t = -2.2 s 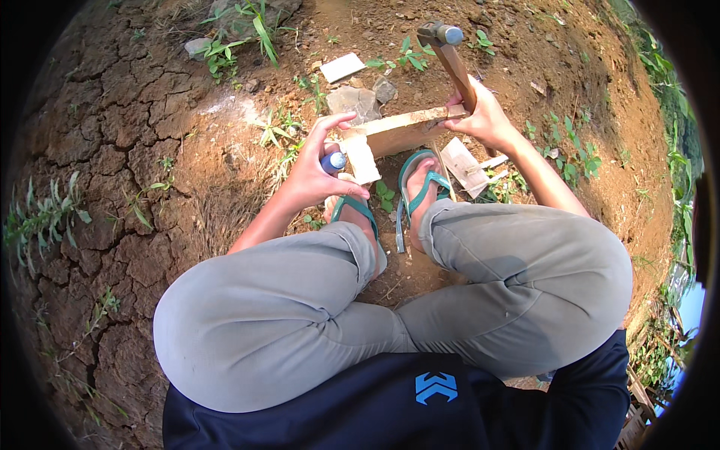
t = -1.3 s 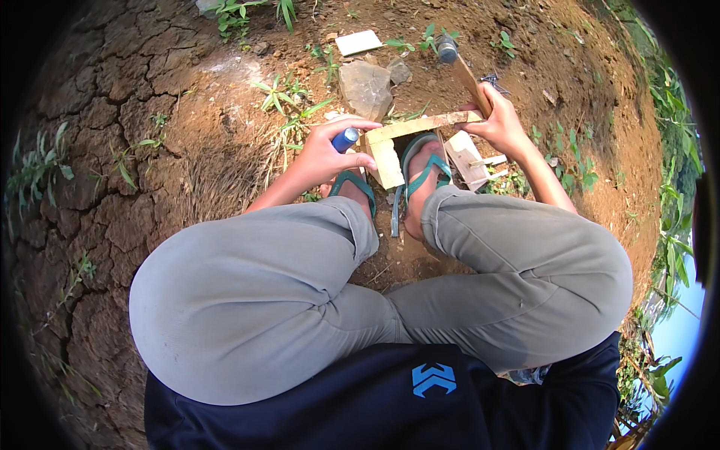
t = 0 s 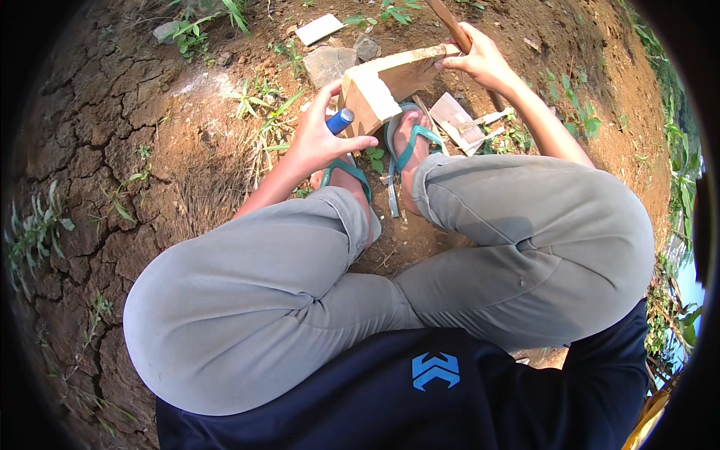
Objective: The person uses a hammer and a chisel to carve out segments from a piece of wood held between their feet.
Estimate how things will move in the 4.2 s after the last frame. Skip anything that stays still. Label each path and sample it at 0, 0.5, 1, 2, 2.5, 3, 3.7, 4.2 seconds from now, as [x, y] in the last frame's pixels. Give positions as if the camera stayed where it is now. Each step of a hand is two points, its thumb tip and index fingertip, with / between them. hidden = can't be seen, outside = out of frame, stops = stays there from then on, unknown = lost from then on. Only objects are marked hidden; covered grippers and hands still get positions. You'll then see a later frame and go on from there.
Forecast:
hammer with wooden handle: [448, 20] [468, 22] [469, 13] [433, 43] [453, 21] [442, 55] [445, 40] [461, 40]
blue-handled chisel: [339, 121] [327, 114] [259, 70] [282, 114] [294, 104] [279, 86] [287, 52] [290, 73]
wooden board joined to a slotted post: [388, 84] [386, 75] [335, 64] [327, 30] [340, 19] [344, 44] [370, 31] [373, 46]
left hand: [374, 143]/[345, 82] [368, 122]/[339, 71] [289, 55]/[279, 52] [251, 50]/[273, 55] [278, 41]/[293, 47] [315, 73]/[287, 57] [317, 72]/[307, 18] [328, 88]/[305, 33]
right hand: [440, 61]/[449, 40] [442, 47]/[452, 27] [434, 11]/[438, 3] [398, 39]/[406, 41] [410, 22]/[422, 18] [411, 61]/[423, 55] [412, 42]/[421, 39] [431, 49]/[445, 47]

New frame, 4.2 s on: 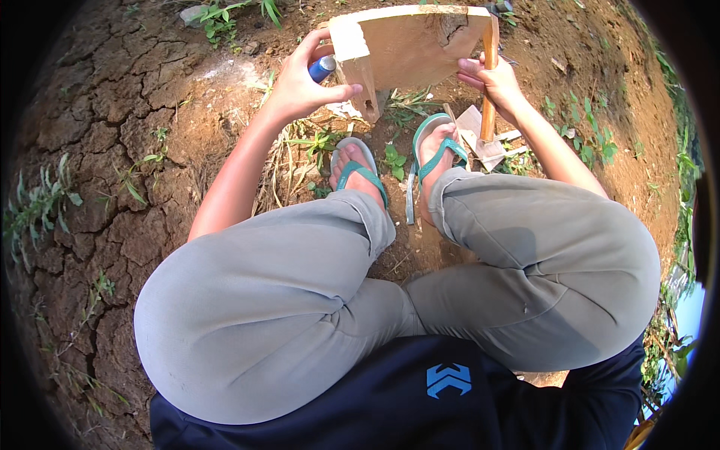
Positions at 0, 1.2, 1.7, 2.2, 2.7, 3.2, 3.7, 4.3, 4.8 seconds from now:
hammer with wooden handle: [492, 54] [491, 60] [494, 63] [429, 13] [399, 34] [415, 32] [399, 43] [474, 86] [449, 99]
blue-handled chisel: [321, 70] [335, 105] [284, 90] [229, 103] [133, 206] [179, 139] [285, 85] [349, 109] [361, 114]
wooden board joined to a slotted post: [405, 52] [399, 96] [397, 97] [397, 93] [397, 87] [403, 85] [398, 105] [404, 94] [414, 89]
left hand: [359, 89]/[339, 31] [363, 125]/[355, 85] [317, 76]/[302, 70] [259, 67]/[249, 63] [146, 151]/[140, 143] [216, 86]/[203, 72] [309, 59]/[298, 53] [368, 80]/[355, 85] [380, 83]/[369, 89]
right hand: [462, 61]/[475, 60] [456, 77]/[472, 66] [466, 60]/[478, 54] [402, 47]/[409, 8] [415, 69]/[414, 39] [422, 67]/[430, 42] [412, 81]/[411, 50] [390, 41]/[406, 26] [385, 28]/[403, 30]

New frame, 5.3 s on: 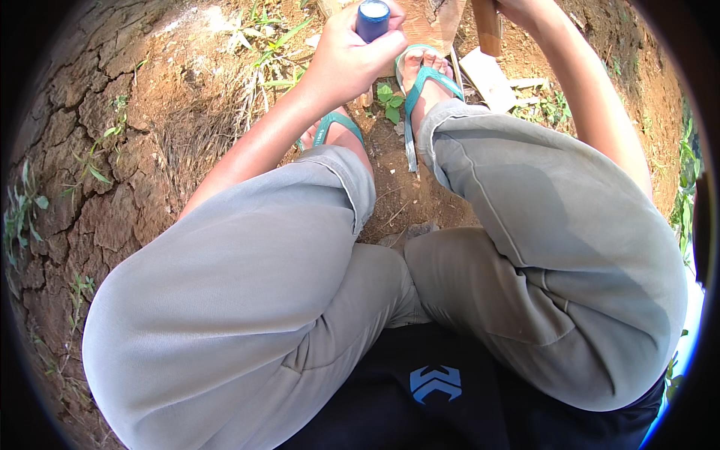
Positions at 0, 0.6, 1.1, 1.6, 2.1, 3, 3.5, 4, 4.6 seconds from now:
hammer with wooden handle: [486, 22] [472, 2] outside outside outside outside outside outside outside
blue-handled chisel: [371, 27] [380, 26] [373, 23] [372, 25] [367, 24] [363, 25] [369, 21] [368, 29] [332, 45]
left hand: [403, 39]/[392, 35] [411, 23]/[395, 30] [402, 24]/[383, 30] [404, 23]/[383, 32] [398, 23]/[376, 34] [393, 21]/[372, 34] [395, 27]/[383, 27] [394, 20]/[375, 37] [370, 31]/[344, 39]
right hand: outside [515, 23]/outside [500, 2]/outside [508, 23]/outside [507, 12]/outside [515, 14]/outside [515, 14]/outside [518, 21]/outside [522, 9]/outside

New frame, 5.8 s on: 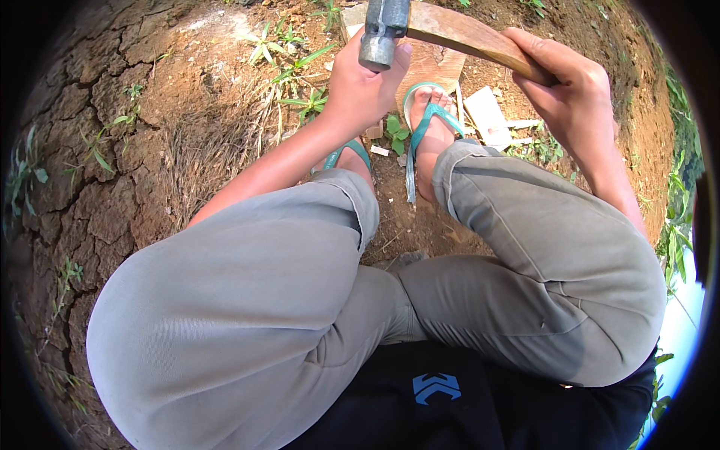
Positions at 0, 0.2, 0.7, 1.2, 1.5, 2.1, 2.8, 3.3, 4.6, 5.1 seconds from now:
hammer with wooden handle: [467, 36] [453, 43] [461, 42] [473, 36] [456, 50] [467, 50] [484, 36] [485, 36] [513, 88] [496, 89]
blue-handled chisel: [375, 67] [384, 65] [387, 59] [391, 57] [394, 65] [393, 68] [381, 61] [383, 74] [291, 64] [224, 54]
left hand: [411, 55]/[399, 53] [415, 55]/[399, 62] [418, 53]/[396, 60] [423, 58]/[405, 62] [425, 64]/[405, 66] [426, 67]/[406, 77] [416, 58]/[395, 64] [415, 66]/[395, 72] [289, 22]/[275, 38] [192, 13]/[193, 33]
right hand: [523, 74]/[509, 30] [513, 72]/[497, 30] [510, 70]/[501, 29] [515, 69]/[506, 32] [509, 80]/[497, 44] [507, 82]/[495, 48] [516, 77]/[509, 40] [522, 74]/[510, 37] [492, 122]/[511, 109] [493, 120]/[513, 109]

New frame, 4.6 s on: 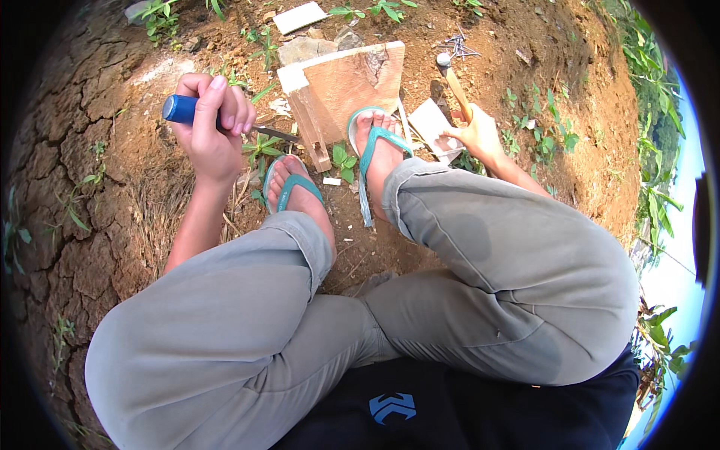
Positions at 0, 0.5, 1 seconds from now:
hammer with wooden handle: [459, 94] [441, 98] outside
blue-handled chisel: [225, 120] [166, 119] [131, 130]
thin rectangular wood plank: [435, 129] [438, 130] [337, 99]
left hand: [218, 80]/[208, 98] [133, 83]/[136, 102] [103, 102]/[107, 118]
right hand: [441, 132]/[459, 115] [442, 130]/[461, 115] [369, 90]/[389, 52]

